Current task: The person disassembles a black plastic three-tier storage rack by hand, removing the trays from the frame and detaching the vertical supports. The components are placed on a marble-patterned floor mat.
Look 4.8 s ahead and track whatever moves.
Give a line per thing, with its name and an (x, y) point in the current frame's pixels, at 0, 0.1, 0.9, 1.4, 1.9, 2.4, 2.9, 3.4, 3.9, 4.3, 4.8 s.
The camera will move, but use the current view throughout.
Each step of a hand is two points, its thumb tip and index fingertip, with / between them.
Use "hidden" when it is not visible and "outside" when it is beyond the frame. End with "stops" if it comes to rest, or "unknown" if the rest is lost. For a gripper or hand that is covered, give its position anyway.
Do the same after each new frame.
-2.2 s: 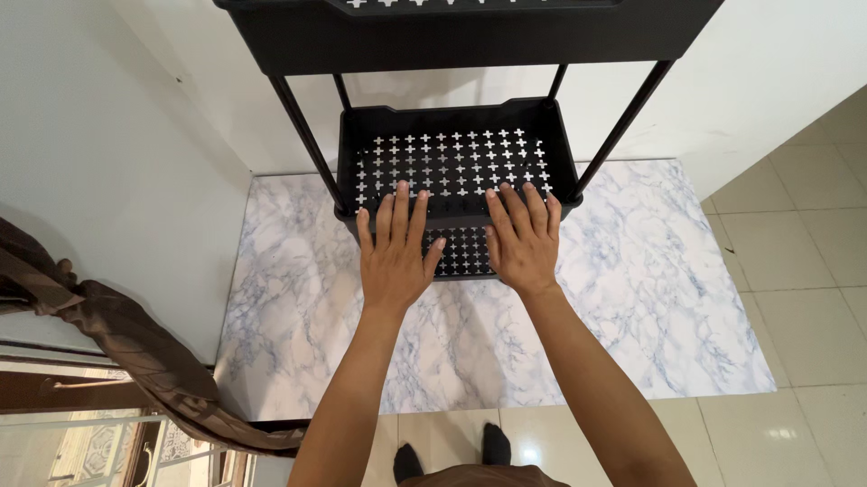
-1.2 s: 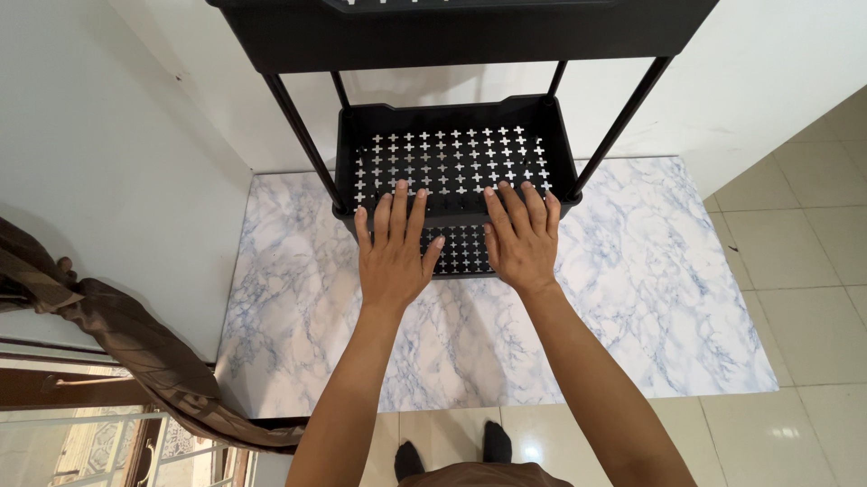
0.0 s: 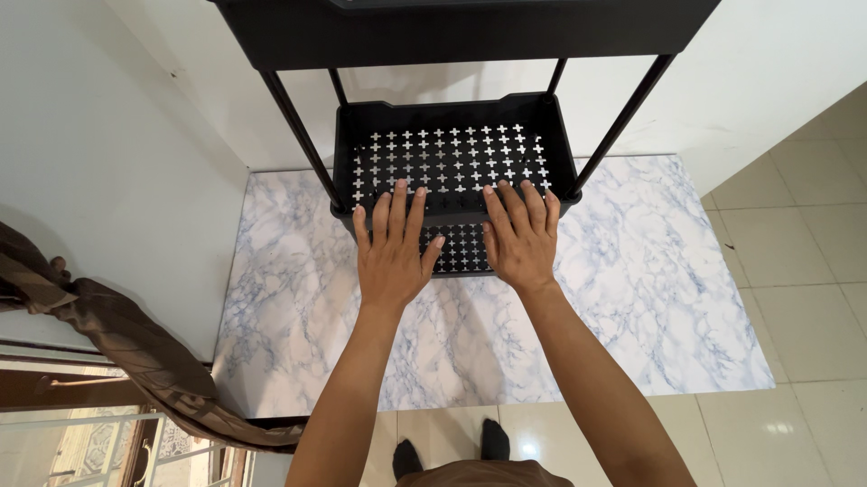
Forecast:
black plastic tiered storage rack: (458, 108) (458, 108) (458, 108) (458, 108) (458, 108) (458, 108) (458, 108) (458, 108) (507, 114) (558, 94) (549, 102)
left hand: (442, 234)/(419, 191) (441, 233)/(419, 190) (437, 236)/(417, 191) (438, 239)/(419, 195) (436, 247)/(424, 201) (411, 247)/(404, 207) (360, 227)/(335, 191) (387, 238)/(336, 203) (430, 243)/(372, 207) (482, 245)/(428, 207) (426, 184)/(351, 157)
right hand: (489, 218)/(488, 186) (488, 218)/(487, 186) (491, 215)/(486, 185) (479, 214)/(489, 194) (481, 212)/(495, 198) (485, 220)/(494, 199) (532, 237)/(535, 219) (548, 202)/(553, 183) (597, 193)/(594, 171) (667, 164)/(657, 146) (677, 163)/(674, 129)

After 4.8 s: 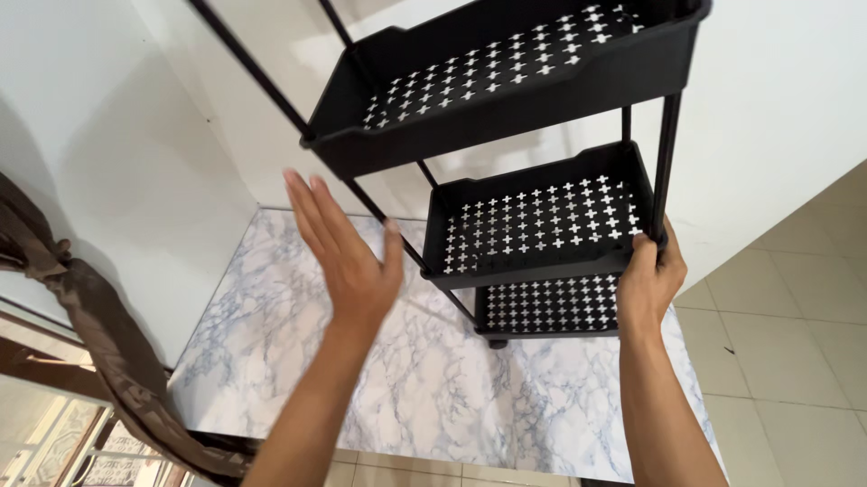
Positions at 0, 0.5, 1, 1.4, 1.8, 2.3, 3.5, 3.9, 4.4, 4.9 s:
black plastic tiered storage rack: (520, 162) (479, 193) (509, 246) (522, 267) (523, 275) (530, 276) (526, 256) (534, 241) (579, 254) (581, 265)
left hand: (390, 217)/(316, 182) (372, 237)/(339, 218) (424, 315)/(396, 315) (448, 346)/(423, 344) (459, 358)/(436, 354) (461, 359)/(446, 361) (442, 278)/(416, 248) (451, 280)/(431, 246) (525, 333)/(500, 286) (456, 307)/(451, 274)
right hand: (644, 240)/(647, 208) (625, 240)/(647, 200) (631, 273)/(646, 231) (625, 290)/(636, 248) (612, 297)/(624, 255) (619, 312)/(639, 264) (583, 323)/(623, 283) (607, 311)/(628, 280) (609, 322)/(624, 299) (598, 312)/(595, 310)

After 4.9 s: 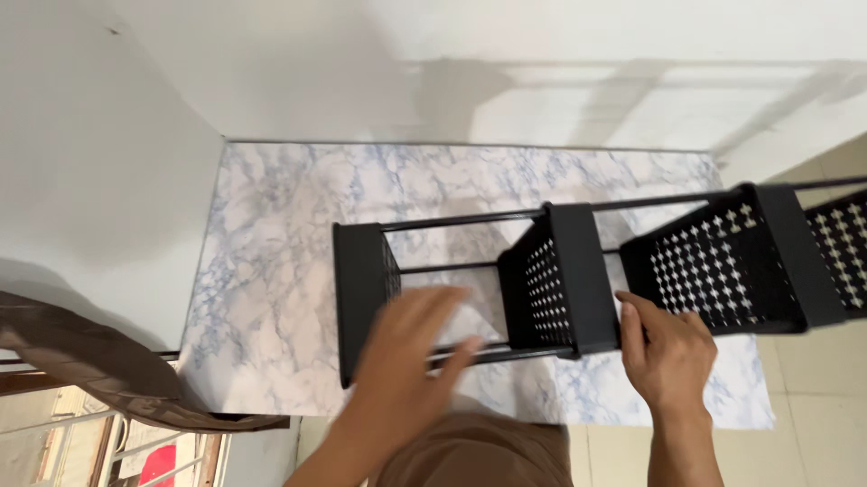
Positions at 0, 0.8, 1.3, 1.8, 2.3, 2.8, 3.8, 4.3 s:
black plastic tiered storage rack: (630, 273) (640, 302) (657, 290) (655, 275) (665, 273) (672, 281) (664, 276) (658, 278)
left hand: (473, 343)/(459, 295) (376, 277)/(359, 265) (435, 326)/(412, 303) (446, 324)/(428, 298) (443, 278)/(440, 258) (432, 279)/(457, 271) (423, 291)/(420, 282) (423, 280)/(424, 283)
right hand: (629, 302)/(623, 297) (653, 314)/(666, 281) (460, 328)/(456, 292) (457, 326)/(465, 302) (465, 327)/(471, 304) (465, 330)/(470, 306) (457, 319)/(468, 294) (451, 311)/(460, 288)

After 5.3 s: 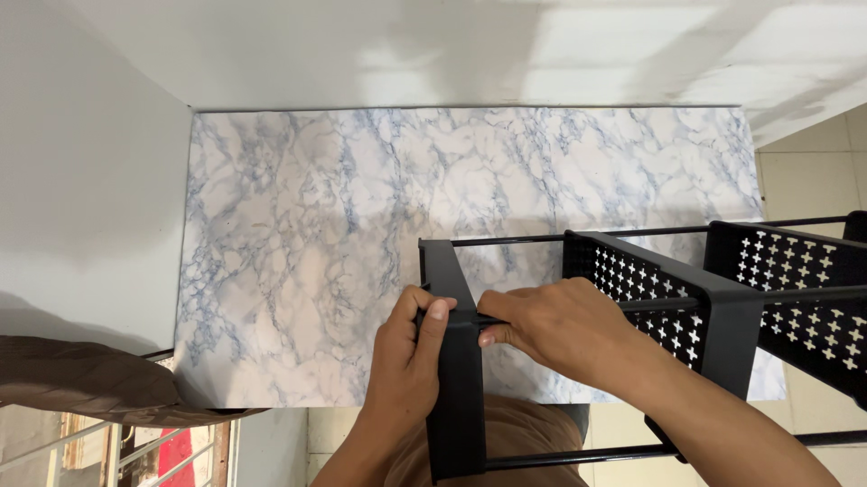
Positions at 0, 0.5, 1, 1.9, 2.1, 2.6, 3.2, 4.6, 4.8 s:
black plastic tiered storage rack: (715, 311) (713, 310) (719, 314) (717, 311) (717, 311) (715, 309) (721, 310) (725, 277) (723, 276)
left hand: (440, 301)/(444, 324) (450, 311)/(444, 323) (450, 315)/(445, 333) (446, 313)/(440, 335) (447, 310)/(440, 333) (445, 306)/(439, 331) (441, 306)/(426, 284) (448, 310)/(423, 264) (448, 308)/(423, 262)
right hand: (480, 346)/(492, 314) (469, 360)/(483, 322) (473, 360)/(492, 336) (471, 357)/(487, 333) (470, 357)/(488, 333) (470, 354)/(493, 328) (468, 342)/(491, 311) (476, 379)/(485, 356) (471, 373)/(492, 365)

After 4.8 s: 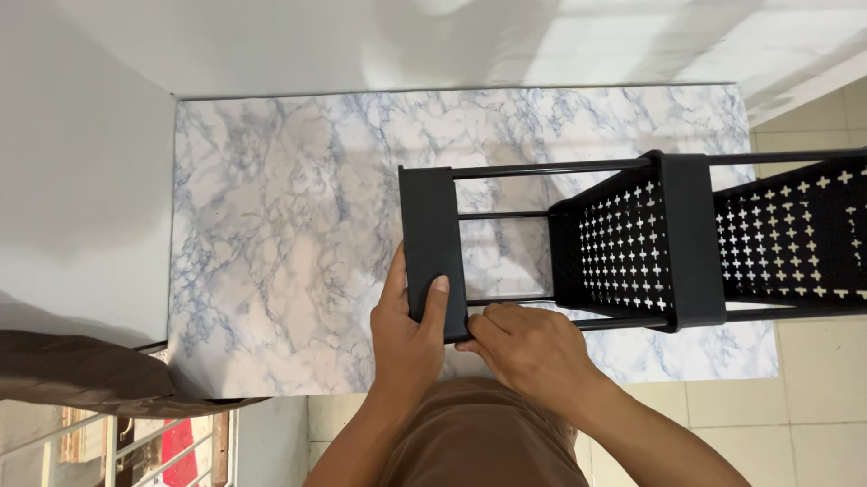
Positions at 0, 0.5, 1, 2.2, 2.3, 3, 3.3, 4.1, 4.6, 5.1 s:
black plastic tiered storage rack: (711, 241) (719, 248) (723, 245) (699, 290) (700, 287) (695, 288) (699, 284) (704, 289) (735, 287) (678, 204)
left hand: (441, 281)/(416, 237) (439, 276)/(416, 234) (442, 279)/(420, 237) (443, 335)/(431, 308) (446, 340)/(434, 314) (426, 315)/(429, 332) (416, 311)/(421, 330) (419, 301)/(416, 288) (418, 302)/(413, 282) (412, 296)/(394, 286)
right hand: (465, 344)/(485, 336) (460, 346)/(493, 338) (462, 349)/(492, 336) (505, 347)/(510, 294) (481, 351)/(484, 300) (461, 358)/(489, 328) (456, 359)/(493, 324) (567, 239)/(588, 203) (649, 220)/(686, 211) (640, 257)/(671, 225)

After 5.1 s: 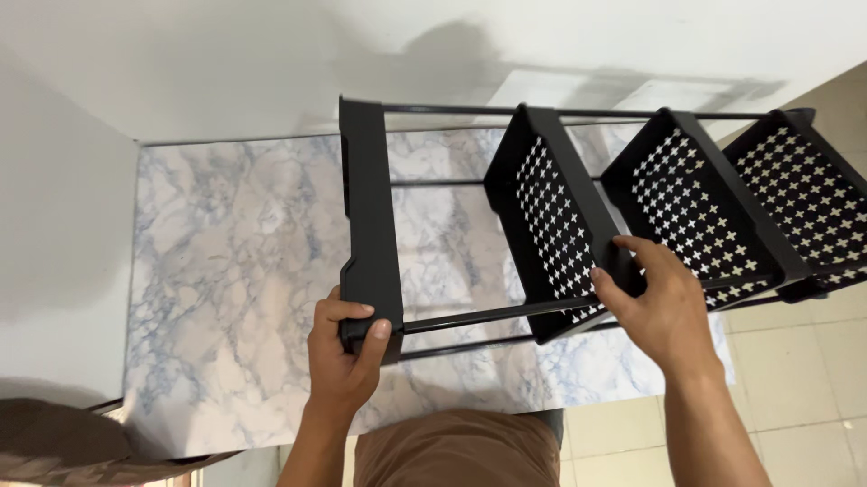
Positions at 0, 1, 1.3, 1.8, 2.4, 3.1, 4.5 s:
black plastic tiered storage rack: (623, 219) (613, 228) (609, 232) (600, 231) (601, 227) (634, 191) (651, 263)
left hand: (383, 320)/(364, 312) (373, 332)/(361, 291) (361, 308)/(362, 312) (366, 217)/(355, 214) (360, 181)/(353, 199) (347, 247)/(338, 239) (389, 337)/(362, 288)
right hand: (597, 270)/(622, 239) (555, 312)/(589, 269) (549, 316)/(581, 268) (529, 281)/(562, 245) (526, 210)/(552, 182) (554, 234)/(598, 217) (445, 388)/(449, 352)

